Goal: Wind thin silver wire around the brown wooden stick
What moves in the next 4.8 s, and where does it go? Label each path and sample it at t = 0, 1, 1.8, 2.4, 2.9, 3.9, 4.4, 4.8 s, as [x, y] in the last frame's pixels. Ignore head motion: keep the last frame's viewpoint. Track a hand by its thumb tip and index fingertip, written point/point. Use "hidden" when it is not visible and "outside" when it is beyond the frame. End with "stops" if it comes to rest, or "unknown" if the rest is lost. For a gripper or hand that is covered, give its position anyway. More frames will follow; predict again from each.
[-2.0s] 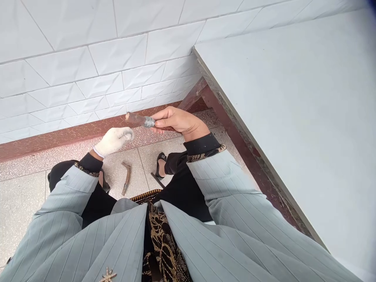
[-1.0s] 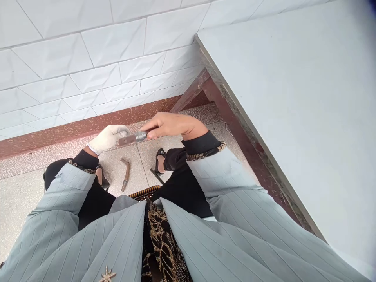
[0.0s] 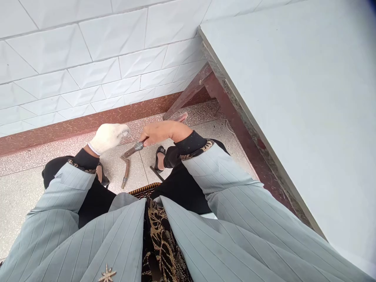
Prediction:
brown wooden stick with wire wrapping: [150, 138] [150, 121] [150, 115] [154, 133] [144, 134] [154, 103] [166, 126] [150, 133]
thin silver wire: [130, 138] [133, 129] [136, 125] [132, 135] [129, 131] [139, 120] [138, 135] [132, 134]
left hand: [123, 133]/[126, 135] [131, 136]/[132, 140] [133, 136]/[134, 140] [125, 133]/[128, 136] [126, 131]/[127, 133] [133, 137]/[134, 135] [132, 137]/[132, 140] [132, 140]/[127, 142]
right hand: [147, 145]/[147, 149] [140, 122]/[139, 121] [142, 118]/[140, 118] [147, 137]/[148, 140] [140, 138]/[137, 140] [146, 102]/[145, 103] [154, 131]/[155, 132] [141, 142]/[138, 143]

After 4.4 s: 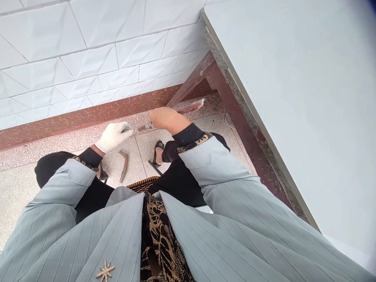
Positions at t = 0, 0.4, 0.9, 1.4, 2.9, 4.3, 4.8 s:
brown wooden stick with wire wrapping: [164, 120] [148, 127] [141, 109] [142, 108] [151, 120] [143, 124] [143, 115]
thin silver wire: [136, 129] [129, 128] [127, 113] [129, 112] [132, 124] [121, 123] [128, 124]
left hand: [130, 131]/[130, 134] [130, 134]/[125, 136] [124, 123]/[124, 125] [127, 121]/[129, 121] [129, 128]/[129, 131] [120, 127]/[121, 127] [125, 133]/[126, 137]
right hand: [152, 125]/[154, 125] [139, 136]/[136, 137] [128, 102]/[134, 111] [130, 102]/[131, 104] [140, 125]/[144, 129] [133, 130]/[132, 132] [135, 116]/[138, 122]

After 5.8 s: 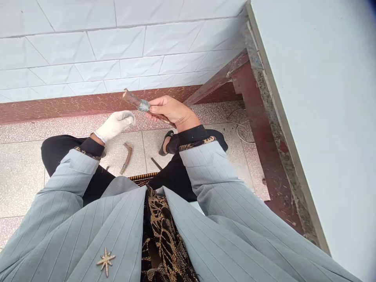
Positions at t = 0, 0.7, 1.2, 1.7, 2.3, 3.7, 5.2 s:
brown wooden stick with wire wrapping: [153, 111] [161, 103] [151, 107] [148, 113] [147, 116] [150, 115] [149, 111]
thin silver wire: [136, 114] [137, 105] [142, 119] [139, 121] [136, 118] [136, 116] [135, 112]
left hand: [134, 121]/[133, 124] [133, 116]/[134, 120] [140, 127]/[142, 128] [139, 130]/[140, 129] [131, 123]/[133, 123] [131, 120]/[131, 123] [127, 118]/[129, 118]
right hand: [147, 109]/[149, 116] [156, 97]/[156, 105] [136, 110]/[143, 107] [134, 120]/[138, 115] [133, 119]/[139, 114] [139, 115]/[141, 110] [137, 108]/[140, 103]

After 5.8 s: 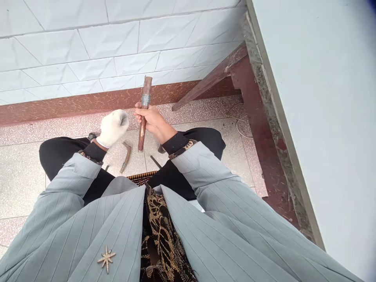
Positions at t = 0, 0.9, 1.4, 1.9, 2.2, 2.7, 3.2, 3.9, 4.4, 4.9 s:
brown wooden stick with wire wrapping: [144, 114] [147, 116] [154, 123] [153, 132] [152, 128] [149, 112] [151, 111] [151, 113] [149, 112] [145, 118]
thin silver wire: [132, 113] [132, 111] [133, 121] [135, 131] [134, 127] [134, 114] [134, 113] [139, 117] [136, 115] [132, 119]
left hand: [124, 119]/[126, 119] [120, 119]/[122, 119] [127, 124]/[129, 125] [132, 128]/[133, 128] [133, 128]/[132, 127] [131, 114]/[134, 120] [127, 111]/[132, 119] [136, 126]/[138, 124] [131, 123]/[134, 122] [132, 121]/[130, 122]
right hand: [133, 110]/[136, 106] [141, 103]/[142, 106] [143, 126]/[144, 127] [147, 141]/[144, 143] [145, 135]/[146, 137] [142, 113]/[144, 115] [141, 111]/[144, 111] [135, 110]/[139, 109] [134, 111]/[139, 109] [130, 119]/[134, 114]

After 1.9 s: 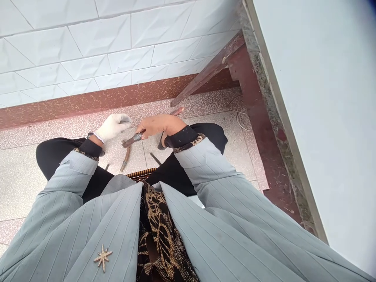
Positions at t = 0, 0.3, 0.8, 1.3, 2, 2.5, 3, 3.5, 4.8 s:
brown wooden stick with wire wrapping: [150, 128] [149, 125] [145, 109] [146, 108] [147, 109] [145, 109] [141, 115] [142, 112] [139, 119]
thin silver wire: [133, 128] [131, 125] [130, 111] [130, 110] [136, 115] [133, 112] [129, 116] [129, 112] [129, 113]
left hand: [129, 126]/[131, 126] [130, 126]/[129, 125] [127, 111]/[130, 118] [122, 108]/[129, 116] [132, 123]/[135, 121] [128, 121]/[131, 119] [129, 118]/[126, 120] [123, 117]/[126, 117] [127, 112]/[126, 113]
right hand: [145, 138]/[142, 141] [142, 132]/[143, 134] [138, 110]/[140, 112] [136, 108]/[140, 108] [131, 107]/[135, 106] [130, 108]/[135, 106] [127, 117]/[130, 112] [126, 108]/[131, 110] [126, 107]/[130, 112]

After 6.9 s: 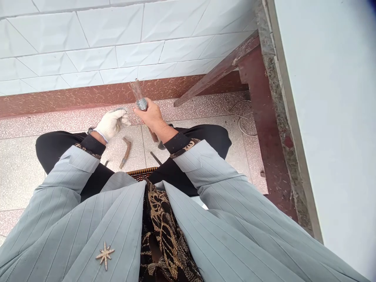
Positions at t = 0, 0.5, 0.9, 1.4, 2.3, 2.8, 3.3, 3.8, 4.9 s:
brown wooden stick with wire wrapping: [145, 112] [144, 117] [145, 115] [146, 122] [146, 126] [147, 129] [150, 123] [147, 119] [153, 114]
thin silver wire: [130, 112] [131, 117] [130, 115] [133, 119] [135, 124] [135, 126] [137, 121] [134, 120] [135, 111]
left hand: [128, 112]/[125, 112] [129, 113]/[126, 113] [131, 113]/[129, 113] [132, 124]/[133, 122] [134, 125]/[132, 127] [131, 131]/[132, 131] [130, 125]/[132, 128] [135, 122]/[135, 126] [129, 120]/[128, 121]
right hand: [134, 109]/[139, 108] [132, 115]/[135, 114] [133, 113]/[137, 114] [133, 123]/[138, 120] [137, 132]/[141, 128] [138, 132]/[139, 128] [138, 121]/[143, 117] [132, 124]/[139, 116] [140, 106]/[140, 107]

